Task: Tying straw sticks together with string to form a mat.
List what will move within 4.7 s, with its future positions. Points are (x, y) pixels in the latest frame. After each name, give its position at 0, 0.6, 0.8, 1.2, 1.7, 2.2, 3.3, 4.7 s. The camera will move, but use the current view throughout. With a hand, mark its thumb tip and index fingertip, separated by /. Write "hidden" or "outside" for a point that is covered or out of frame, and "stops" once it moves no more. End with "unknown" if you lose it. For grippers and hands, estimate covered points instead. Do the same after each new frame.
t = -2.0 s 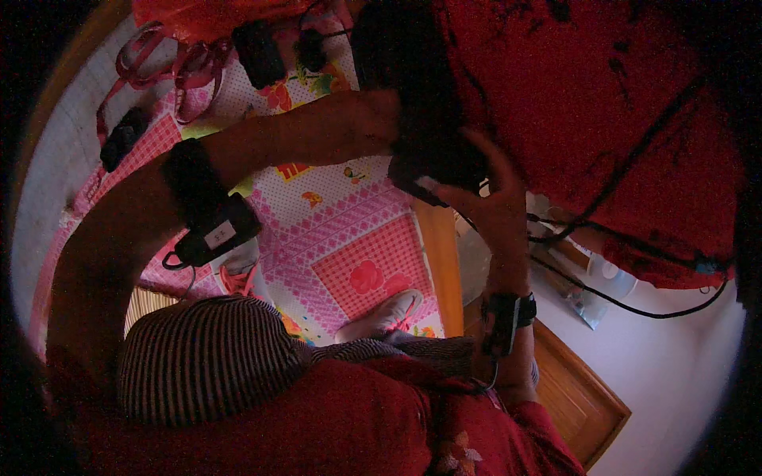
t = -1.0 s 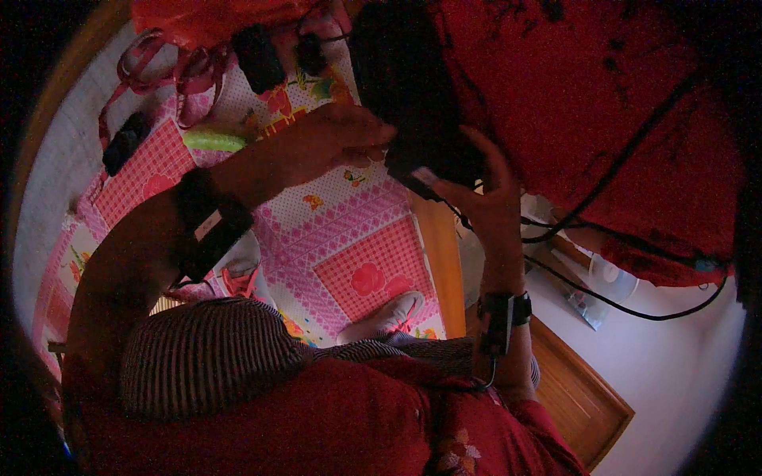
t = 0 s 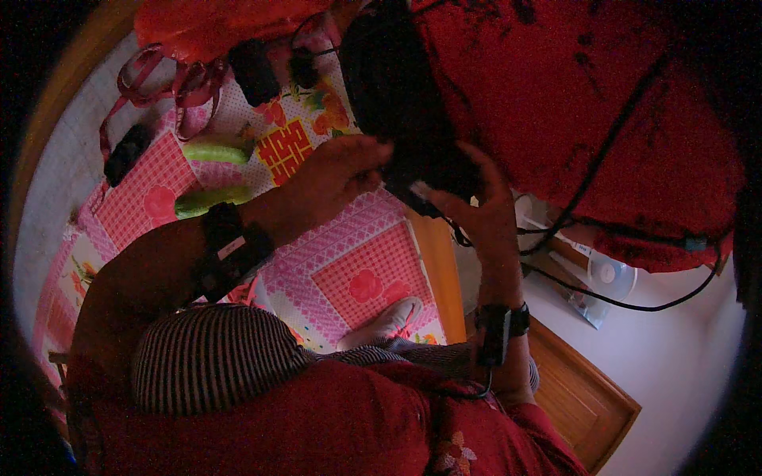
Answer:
black electronic box with white label: (431, 176) (439, 188) (441, 190) (445, 187) (437, 180) (398, 144) (431, 135) (413, 126)
left hand: (381, 148)/(384, 154) (397, 160)/(399, 169) (399, 160)/(401, 168) (389, 137)/(388, 138) (421, 81)/(423, 88) (467, 106)/(453, 116) (408, 90)/(407, 71) (402, 84)/(406, 68)
right hand: (428, 196)/(459, 154) (430, 211)/(465, 168) (431, 209)/(469, 167) (445, 209)/(477, 164) (431, 202)/(475, 160) (387, 165)/(428, 126) (416, 149)/(465, 127) (401, 148)/(448, 118)

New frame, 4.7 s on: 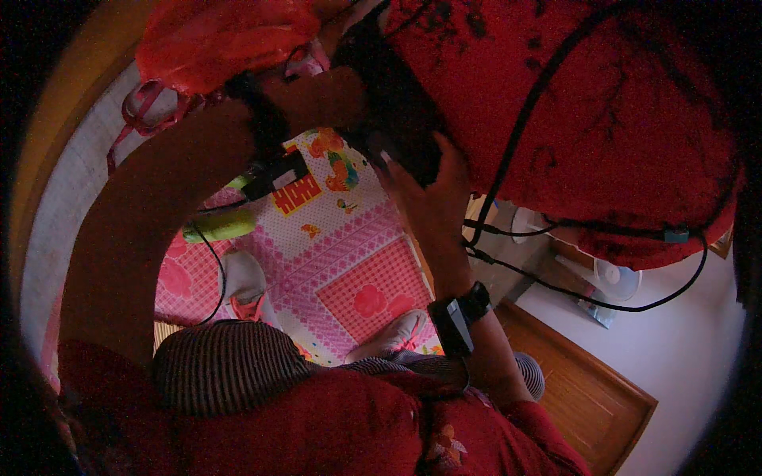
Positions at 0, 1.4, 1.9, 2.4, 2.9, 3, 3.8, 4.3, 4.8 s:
black electronic box with white label: (405, 146) (388, 145) (380, 147) (396, 170) (403, 177) (400, 177) (403, 176) (410, 182) (405, 177)
left hand: (393, 105)/(395, 89) (365, 179)/(365, 172) (349, 188)/(360, 176) (357, 185)/(373, 175) (350, 191)/(366, 176) (350, 179)/(365, 162) (384, 184)/(416, 150) (390, 199)/(419, 164) (376, 181)/(410, 155)
right hand: (393, 169)/(437, 137) (389, 171)/(415, 128) (379, 199)/(395, 159) (390, 197)/(390, 189) (399, 198)/(394, 186) (405, 199)/(401, 188) (397, 201)/(395, 192) (401, 204)/(396, 198) (395, 202)/(387, 201)

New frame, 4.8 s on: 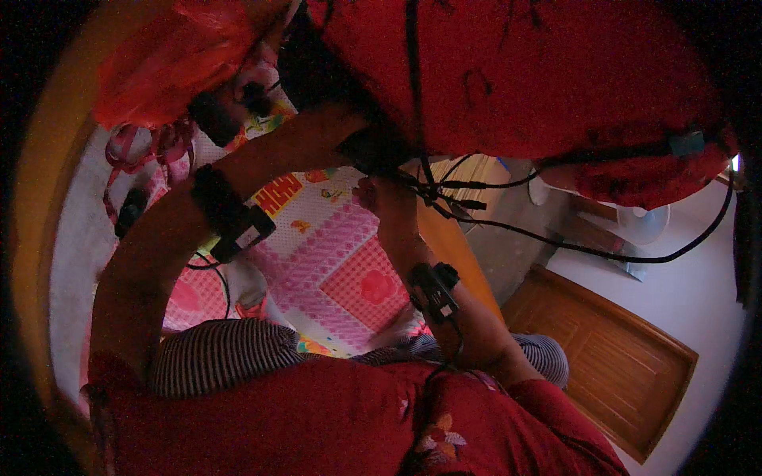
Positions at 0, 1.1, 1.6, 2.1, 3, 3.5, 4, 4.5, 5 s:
left hand: (345, 161)/(371, 126) (327, 139)/(344, 113) (339, 109)/(356, 85) (308, 117)/(325, 93) (315, 103)/(328, 83) (322, 98)/(332, 80) (299, 90)/(306, 73) (300, 90)/(304, 75) (316, 138)/(308, 119)
right hand: (370, 178)/(365, 179) (378, 180)/(375, 188) (376, 178)/(373, 187) (372, 176)/(368, 178) (371, 173)/(366, 184) (372, 169)/(367, 183) (368, 164)/(364, 173) (361, 163)/(359, 170) (358, 166)/(354, 173)

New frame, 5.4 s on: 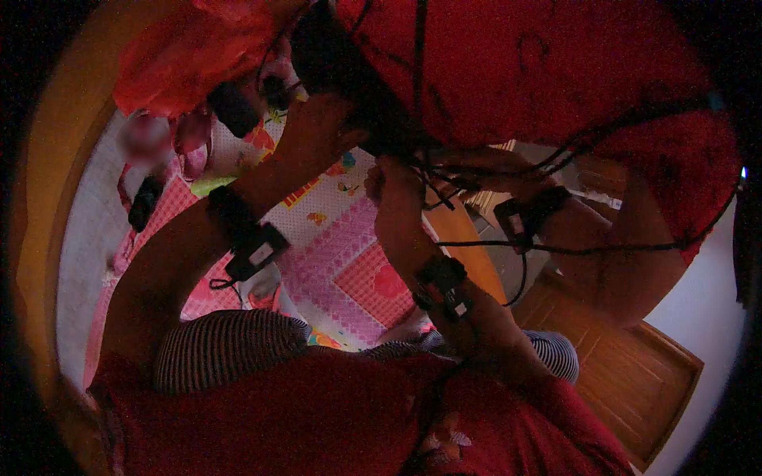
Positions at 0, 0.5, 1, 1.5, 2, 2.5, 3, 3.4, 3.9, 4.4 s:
left hand: (364, 132)/(350, 111) (330, 131)/(345, 106) (331, 128)/(335, 114) (329, 93)/(314, 71) (326, 92)/(321, 64) (333, 81)/(334, 76) (353, 100)/(361, 88) (369, 92)/(378, 84) (328, 106)/(338, 91) (325, 96)/(324, 94)
right hand: (386, 156)/(383, 161) (351, 217)/(343, 214) (420, 180)/(419, 173) (430, 176)/(438, 166) (425, 173)/(421, 159) (433, 153)/(411, 145) (425, 152)/(415, 134) (413, 174)/(416, 153) (413, 155)/(419, 139) (410, 161)/(404, 147)

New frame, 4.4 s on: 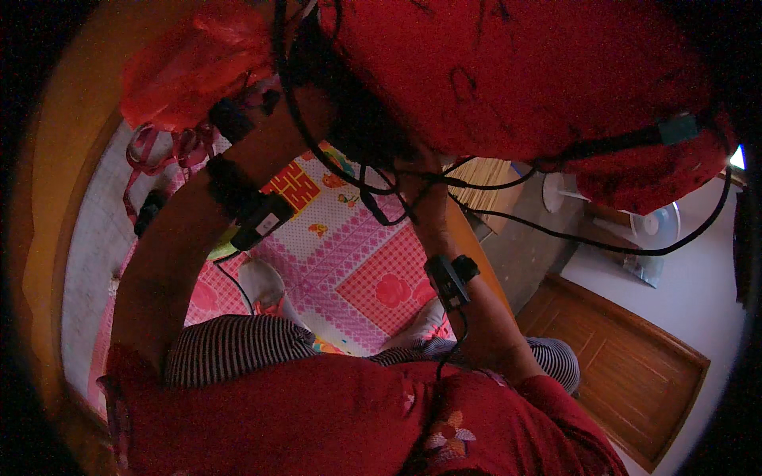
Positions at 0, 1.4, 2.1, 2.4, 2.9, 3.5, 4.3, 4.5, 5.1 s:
left hand: (321, 113)/(320, 111) (325, 99)/(330, 95) (322, 101)/(329, 95) (320, 99)/(328, 91) (306, 137)/(316, 125) (305, 155)/(316, 136) (313, 143)/(321, 128) (319, 139)/(325, 126) (319, 139)/(324, 127)
right hand: (404, 174)/(398, 160) (406, 170)/(404, 146) (409, 161)/(410, 139) (410, 174)/(408, 156) (389, 192)/(388, 173) (382, 194)/(372, 200) (379, 207)/(370, 208) (372, 217)/(368, 213) (365, 224)/(363, 218)

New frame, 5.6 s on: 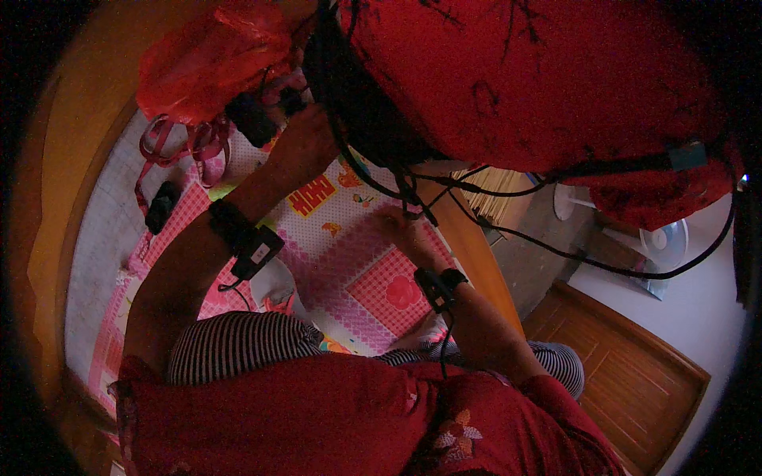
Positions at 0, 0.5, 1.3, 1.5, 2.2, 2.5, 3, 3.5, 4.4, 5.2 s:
small black mobile phone: (162, 206) (162, 206) (162, 206) (162, 206) (162, 206) (162, 206) (162, 206) (162, 206) (110, 228) (109, 252)
left hand: (334, 141)/(342, 131) (333, 132)/(339, 121) (323, 144)/(339, 127) (316, 148)/(321, 126) (299, 125)/(310, 111) (291, 126)/(297, 114) (283, 143)/(286, 122) (244, 129)/(238, 108) (119, 233)/(106, 216) (231, 121)/(228, 108)
right hand: (378, 225)/(376, 219) (379, 221)/(376, 216) (381, 221)/(376, 217) (383, 222)/(378, 217) (389, 218)/(385, 216) (394, 211)/(386, 207) (392, 216)/(391, 211) (394, 215)/(391, 210) (389, 216)/(383, 213) (397, 213)/(392, 209)

